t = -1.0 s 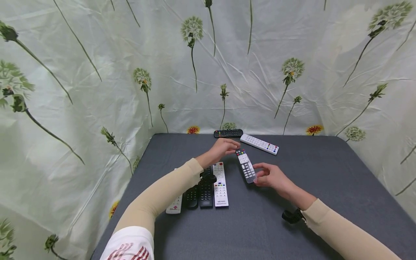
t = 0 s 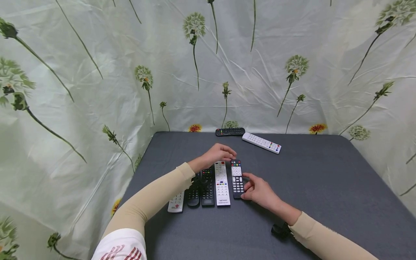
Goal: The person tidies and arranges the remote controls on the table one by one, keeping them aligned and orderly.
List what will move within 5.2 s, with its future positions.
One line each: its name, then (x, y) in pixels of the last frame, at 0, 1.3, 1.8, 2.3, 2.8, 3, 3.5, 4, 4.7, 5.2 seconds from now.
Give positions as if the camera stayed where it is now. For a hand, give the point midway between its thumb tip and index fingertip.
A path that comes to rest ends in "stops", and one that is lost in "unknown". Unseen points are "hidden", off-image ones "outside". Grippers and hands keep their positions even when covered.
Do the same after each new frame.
left hand: (232, 155) (233, 157) (233, 157) (233, 156) (226, 142) (223, 137) (214, 126) (210, 127) stops
right hand: (240, 186) (238, 187) (238, 188) (240, 183) (247, 147) (248, 137) (247, 125) (243, 126) (242, 129) (245, 125)

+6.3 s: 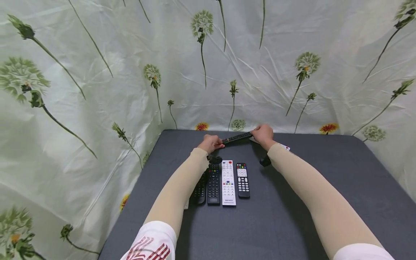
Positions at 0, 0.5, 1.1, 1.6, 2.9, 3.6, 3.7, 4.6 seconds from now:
rounded black remote: (237, 138) (239, 138) (245, 143) (252, 149) (257, 175) (256, 178) stops
left hand: (218, 141) (221, 140) (228, 136) (236, 137) (251, 155) (250, 159) stops
right hand: (250, 134) (252, 135) (258, 145) (261, 157) (261, 188) stops

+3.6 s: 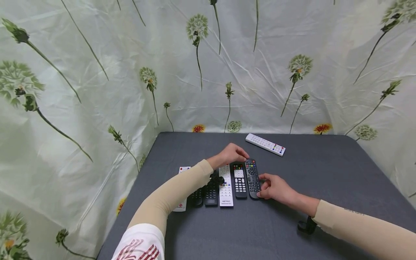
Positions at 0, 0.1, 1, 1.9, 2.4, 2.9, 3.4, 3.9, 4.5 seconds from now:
left hand: (246, 159) (246, 160) (246, 159) (247, 145) (243, 133) (242, 133) (249, 137) (245, 140) (245, 142)
right hand: (256, 187) (256, 187) (256, 186) (265, 168) (279, 154) (286, 151) (281, 153) (281, 154) (285, 154)

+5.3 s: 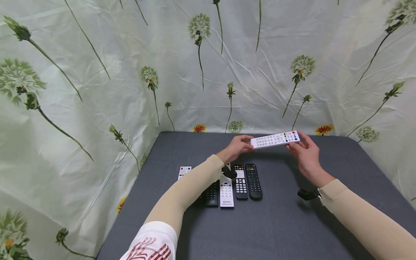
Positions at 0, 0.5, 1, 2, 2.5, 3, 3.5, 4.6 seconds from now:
long white remote: (275, 139) (281, 143) (277, 151) (271, 174) (269, 177) stops
left hand: (254, 143) (262, 151) (267, 153) (265, 153) (260, 155) (259, 153) (258, 154) (257, 157)
right hand: (293, 138) (298, 136) (290, 137) (274, 154) (270, 157) (271, 157) (270, 158) (269, 163)

